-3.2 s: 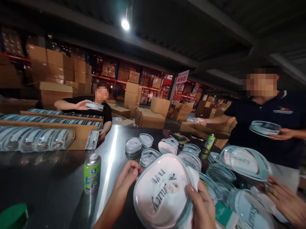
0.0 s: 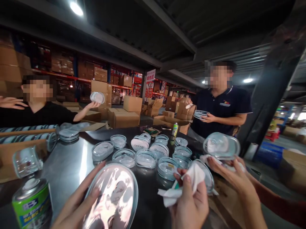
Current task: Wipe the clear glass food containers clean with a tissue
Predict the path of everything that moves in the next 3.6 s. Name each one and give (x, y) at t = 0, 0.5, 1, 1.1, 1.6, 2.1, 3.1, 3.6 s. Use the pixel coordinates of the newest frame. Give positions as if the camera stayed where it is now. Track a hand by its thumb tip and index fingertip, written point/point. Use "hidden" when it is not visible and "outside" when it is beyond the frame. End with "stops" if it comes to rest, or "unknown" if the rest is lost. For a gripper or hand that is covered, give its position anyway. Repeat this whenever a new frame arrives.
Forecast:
oval glass food container with blue-rimmed lid: (111, 198) (114, 199) (112, 201) (111, 200) (110, 201) (110, 200) (102, 185) (105, 185)
white tissue: (187, 183) (152, 175) (141, 178) (139, 179) (138, 178) (136, 176) (150, 173) hidden
left hand: (100, 176)/(103, 162) (105, 174)/(108, 160) (107, 179)/(111, 161) (105, 179)/(110, 161) (107, 180)/(111, 161) (109, 181)/(112, 162) (84, 166)/(87, 155) (87, 164)/(92, 156)
right hand: (182, 173)/(182, 170) (138, 181)/(144, 172) (128, 186)/(134, 172) (126, 186)/(133, 173) (125, 186)/(132, 173) (127, 183)/(133, 172) (139, 177)/(146, 171) unknown

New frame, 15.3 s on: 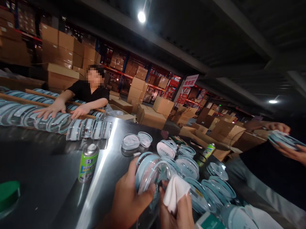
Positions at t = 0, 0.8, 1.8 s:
right hand: (162, 189)/(169, 181) (164, 195)/(170, 183) (163, 198)/(168, 184)

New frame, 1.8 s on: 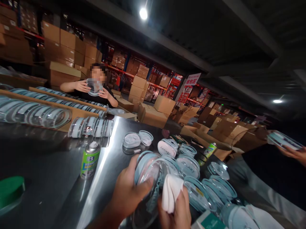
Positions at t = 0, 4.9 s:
oval glass food container with blue-rimmed lid: (152, 186) (135, 212)
white tissue: (172, 192) outside
green aerosol spray can: (90, 160) (82, 196)
left hand: (150, 175)/(148, 157) (97, 178)/(108, 153)
right hand: (163, 196)/(169, 182) outside

